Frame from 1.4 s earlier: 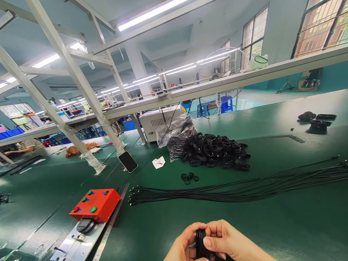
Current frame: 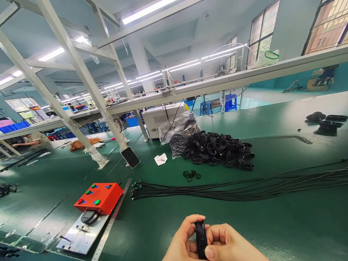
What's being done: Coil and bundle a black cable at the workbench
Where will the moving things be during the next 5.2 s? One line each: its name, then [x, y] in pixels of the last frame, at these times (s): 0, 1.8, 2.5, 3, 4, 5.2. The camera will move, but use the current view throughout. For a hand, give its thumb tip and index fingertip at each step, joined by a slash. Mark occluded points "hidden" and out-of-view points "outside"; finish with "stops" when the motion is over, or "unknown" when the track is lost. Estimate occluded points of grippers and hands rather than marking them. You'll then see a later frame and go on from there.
left hand: outside/[202, 217] outside/[203, 226] [195, 243]/[200, 213] [215, 260]/[204, 217] [209, 257]/[201, 217] outside/[198, 224]

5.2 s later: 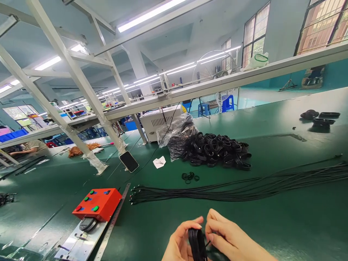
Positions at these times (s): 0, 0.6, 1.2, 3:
coiled black cable: [198, 245] [200, 241] [196, 240] outside
left hand: outside/[197, 226] outside/[202, 221] outside/[197, 215] outside
right hand: [208, 230]/[215, 243] [200, 245]/[211, 249] [205, 255]/[198, 213] outside

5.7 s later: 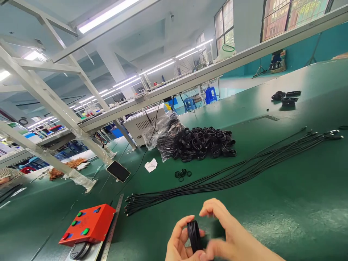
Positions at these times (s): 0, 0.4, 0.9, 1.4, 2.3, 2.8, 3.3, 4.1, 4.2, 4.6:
left hand: [206, 255]/[192, 216] [201, 243]/[193, 218] [195, 232]/[191, 214] [196, 226]/[196, 219] [193, 221]/[194, 215] [189, 230]/[190, 211] [190, 235]/[191, 216] [213, 253]/[200, 218] [213, 251]/[199, 217] [214, 252]/[201, 221]
right hand: [203, 244]/[198, 219] [203, 260]/[185, 216] [198, 248]/[206, 255] [200, 245]/[203, 257] [202, 260]/[203, 251] [200, 234]/[209, 243] [200, 223]/[205, 238] [196, 241]/[212, 237] [197, 242]/[212, 238] [195, 231]/[207, 235]

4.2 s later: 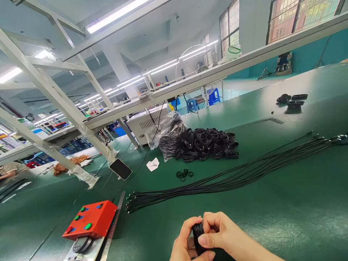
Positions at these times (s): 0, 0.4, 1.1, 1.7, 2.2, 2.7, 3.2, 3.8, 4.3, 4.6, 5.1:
left hand: [214, 250]/[201, 217] [216, 252]/[202, 221] [216, 256]/[201, 221] outside/[198, 227] outside/[201, 226] outside/[204, 226] outside/[198, 214] [209, 258]/[199, 214] [209, 256]/[198, 217] [209, 260]/[196, 214] outside/[199, 217]
right hand: [199, 240]/[214, 237] [197, 229]/[209, 235] [205, 246]/[211, 249] [209, 234]/[208, 242] [204, 219]/[207, 229] [201, 240]/[210, 244] [197, 231]/[204, 234] [200, 247]/[207, 240] [195, 242]/[204, 237] [194, 231]/[205, 233] [193, 238]/[208, 238]

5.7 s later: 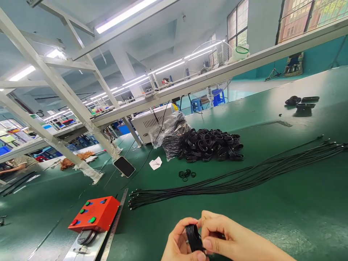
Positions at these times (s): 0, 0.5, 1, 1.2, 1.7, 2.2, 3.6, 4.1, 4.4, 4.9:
coiled black cable: [195, 239] [198, 247] [196, 246] [192, 236] [200, 234] [198, 234] [206, 255] outside outside [212, 260]
left hand: [203, 259]/[195, 221] outside/[200, 231] outside/[199, 230] [202, 257]/[193, 216] [214, 253]/[197, 208] [204, 245]/[196, 210] unknown
right hand: [200, 236]/[213, 246] [197, 224]/[197, 236] [199, 223]/[202, 236] [205, 206]/[213, 217] [198, 224]/[203, 231] [204, 217]/[204, 231] outside/[215, 248] outside unknown

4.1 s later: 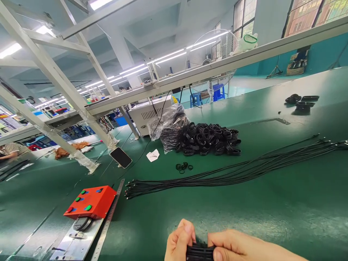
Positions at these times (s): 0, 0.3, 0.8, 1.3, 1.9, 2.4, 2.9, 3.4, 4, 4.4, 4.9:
coiled black cable: [200, 253] [208, 253] [205, 247] [201, 247] [201, 239] [201, 237] [201, 235] [203, 236] [203, 233] [205, 234] [202, 229]
left hand: [188, 219]/[196, 239] [196, 238]/[198, 242] [199, 260]/[207, 227] outside/[199, 229] outside/[197, 216] outside/[199, 217] outside/[197, 212] [215, 260]/[200, 216] [216, 259]/[202, 218] [200, 232]/[210, 218] [212, 246]/[196, 206]

